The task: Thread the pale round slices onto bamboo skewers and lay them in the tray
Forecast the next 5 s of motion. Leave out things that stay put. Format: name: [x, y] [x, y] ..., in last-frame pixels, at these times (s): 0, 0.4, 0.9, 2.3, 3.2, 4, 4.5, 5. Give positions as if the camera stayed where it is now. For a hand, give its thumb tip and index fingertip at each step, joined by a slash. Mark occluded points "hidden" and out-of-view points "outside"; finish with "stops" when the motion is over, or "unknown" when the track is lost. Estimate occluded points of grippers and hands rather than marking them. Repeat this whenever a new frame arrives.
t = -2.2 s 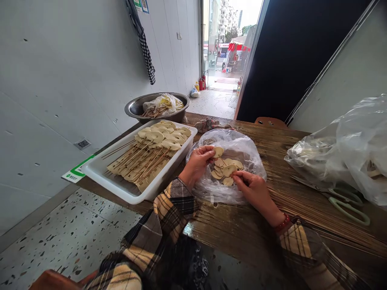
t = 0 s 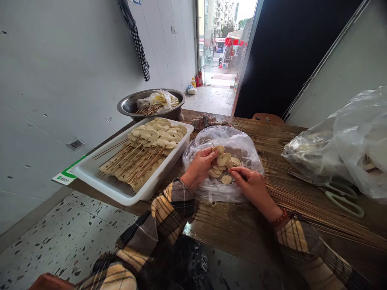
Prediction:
bamboo skewer with pale slices: [225, 163] [227, 161] [240, 156] [226, 168] stops
pale round slice: [220, 151] [224, 153] [237, 149] [222, 161] stops
pale oval slice: hidden hidden hidden [206, 142] [210, 144] [210, 145] [211, 146] [212, 147]
left hand: [223, 151]/[223, 155] [227, 155]/[227, 159] [220, 150]/[221, 151] [208, 144]/[202, 143] [213, 147]/[207, 147] [209, 145]/[207, 145] [212, 147]/[209, 147] [213, 145]/[210, 147]
right hand: [231, 172]/[228, 173] [232, 171]/[229, 172] [242, 164]/[239, 167] [230, 175]/[228, 178] stops

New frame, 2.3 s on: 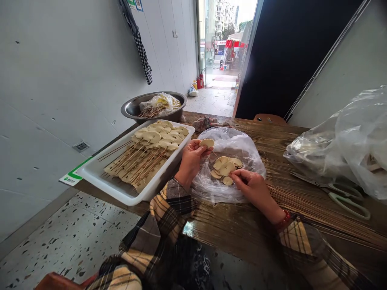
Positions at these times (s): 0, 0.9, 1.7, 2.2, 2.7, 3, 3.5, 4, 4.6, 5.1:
pale oval slice: [207, 143] [211, 145] [211, 146] [212, 147] [214, 148] [215, 148] [215, 149] [222, 153] stops
left hand: [209, 145]/[203, 144] [215, 148]/[208, 148] [210, 145]/[208, 146] [213, 147]/[211, 148] [214, 146]/[211, 148] [215, 147]/[213, 150] [217, 148]/[215, 151] [224, 154]/[220, 156] [224, 156]/[220, 157] [219, 148]/[223, 153]

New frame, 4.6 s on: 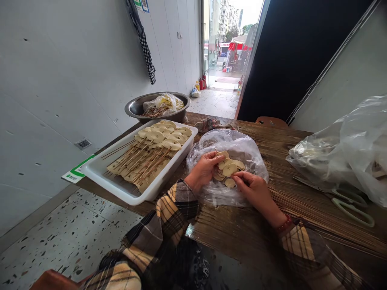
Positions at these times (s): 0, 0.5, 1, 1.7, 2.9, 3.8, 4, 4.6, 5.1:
bamboo skewer with pale slices: [230, 170] [231, 169] [227, 166] [233, 167] [246, 158] stops
pale round slice: [226, 164] [227, 162] [224, 159] [229, 161] [244, 152] stops
pale oval slice: [223, 156] [224, 154] [221, 152] [227, 154] [242, 145] [242, 144] stops
left hand: [227, 157]/[223, 159] [223, 150]/[226, 155] [223, 151]/[228, 152] [229, 153]/[233, 154] [221, 167]/[220, 169] [227, 161]/[225, 165] [227, 168]/[230, 163] [221, 154]/[221, 158] [222, 163]/[225, 159]
right hand: [234, 177]/[231, 180] [235, 175]/[232, 178] [234, 176]/[231, 177] [237, 172]/[235, 177] [248, 165]/[244, 169] [249, 165]/[243, 168] stops

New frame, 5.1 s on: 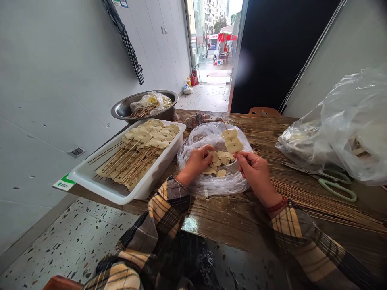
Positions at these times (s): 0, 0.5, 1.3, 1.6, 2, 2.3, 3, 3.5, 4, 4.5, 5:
bamboo skewer with pale slices: [234, 147] [233, 149] [225, 154] [217, 162] stops
pale round slice: [232, 142] [230, 143] [222, 149] [213, 157] stops
pale oval slice: [229, 135] [228, 136] [220, 141] [209, 152] stops
small pale round slice: [213, 155] [213, 157] [203, 146] [195, 141] [195, 141] [195, 141] [198, 143] [196, 144] [198, 145] [199, 144] [203, 146]
left hand: [211, 157]/[215, 153] [209, 156]/[212, 153] [205, 145]/[200, 146] [195, 140]/[193, 139] [194, 140]/[194, 138] [196, 140]/[194, 140] [202, 143]/[200, 144] [195, 142]/[196, 141] [198, 144]/[197, 144] [198, 144]/[196, 142] [204, 145]/[201, 145]
right hand: [237, 155]/[233, 158] [235, 157]/[232, 161] [230, 160]/[228, 165] [222, 169]/[222, 173] [221, 170]/[221, 174] [221, 170]/[222, 173] stops

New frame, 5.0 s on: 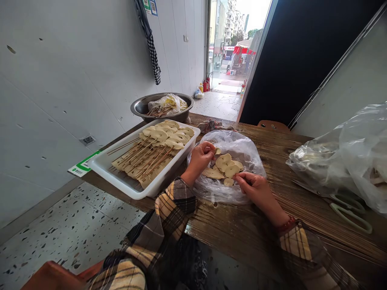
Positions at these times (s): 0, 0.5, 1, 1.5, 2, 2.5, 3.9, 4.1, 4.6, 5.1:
bamboo skewer with pale slices: [231, 170] [231, 169] [230, 169] [230, 169] [230, 168] [241, 160] [238, 163] [238, 163] [235, 164] [230, 170]
pale round slice: [227, 166] [227, 165] [227, 165] [227, 165] [227, 164] [239, 155] [235, 157] [235, 158] [231, 159] [226, 165]
pale oval slice: [223, 160] [224, 159] [223, 160] [225, 159] [224, 159] [236, 150] [233, 152] [233, 151] [229, 153] [223, 160]
small pale round slice: [217, 151] [217, 151] [218, 151] [220, 154] [219, 153] [233, 144] [230, 145] [229, 145] [225, 148] [219, 155]
pale thin slice: hidden hidden hidden hidden hidden hidden hidden [219, 158] [213, 150] [210, 145]
left hand: [218, 151]/[215, 150] [219, 147]/[218, 154] [222, 151]/[220, 157] [222, 151]/[222, 156] [225, 154]/[223, 156] [218, 157]/[221, 157] [218, 156]/[222, 156] [221, 158]/[223, 160] [215, 148]/[212, 148] [208, 145]/[204, 145]
right hand: [236, 177]/[233, 181] [235, 176]/[233, 179] [234, 177]/[232, 180] [235, 176]/[233, 180] [235, 176]/[233, 181] [245, 169]/[240, 172] [242, 171]/[237, 173] [243, 171]/[237, 173] [240, 173]/[236, 176] [236, 178]/[233, 181]

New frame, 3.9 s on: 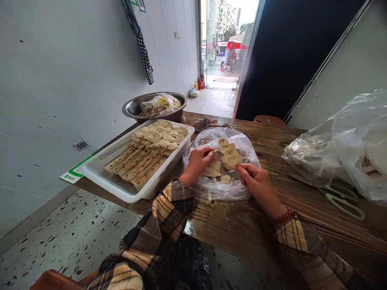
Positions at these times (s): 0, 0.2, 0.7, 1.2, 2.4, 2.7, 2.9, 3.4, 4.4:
bamboo skewer with pale slices: [233, 160] [233, 160] [230, 161] [226, 167] stops
pale round slice: [230, 155] [230, 155] [226, 156] [222, 163] stops
pale oval slice: [227, 149] [227, 148] [223, 151] [219, 158] stops
small pale round slice: [224, 143] [224, 143] [219, 145] [214, 153] stops
pale thin slice: hidden [214, 156] [208, 148] [204, 144] [204, 142] [206, 144] [207, 145] stops
left hand: [214, 154]/[218, 154] [216, 156]/[219, 158] [209, 146]/[206, 147] [203, 144]/[198, 144] [205, 144]/[200, 144] [207, 144]/[202, 145] stops
right hand: [237, 168]/[233, 170] [238, 168]/[233, 170] [235, 170]/[232, 173] [231, 175]/[229, 178] stops

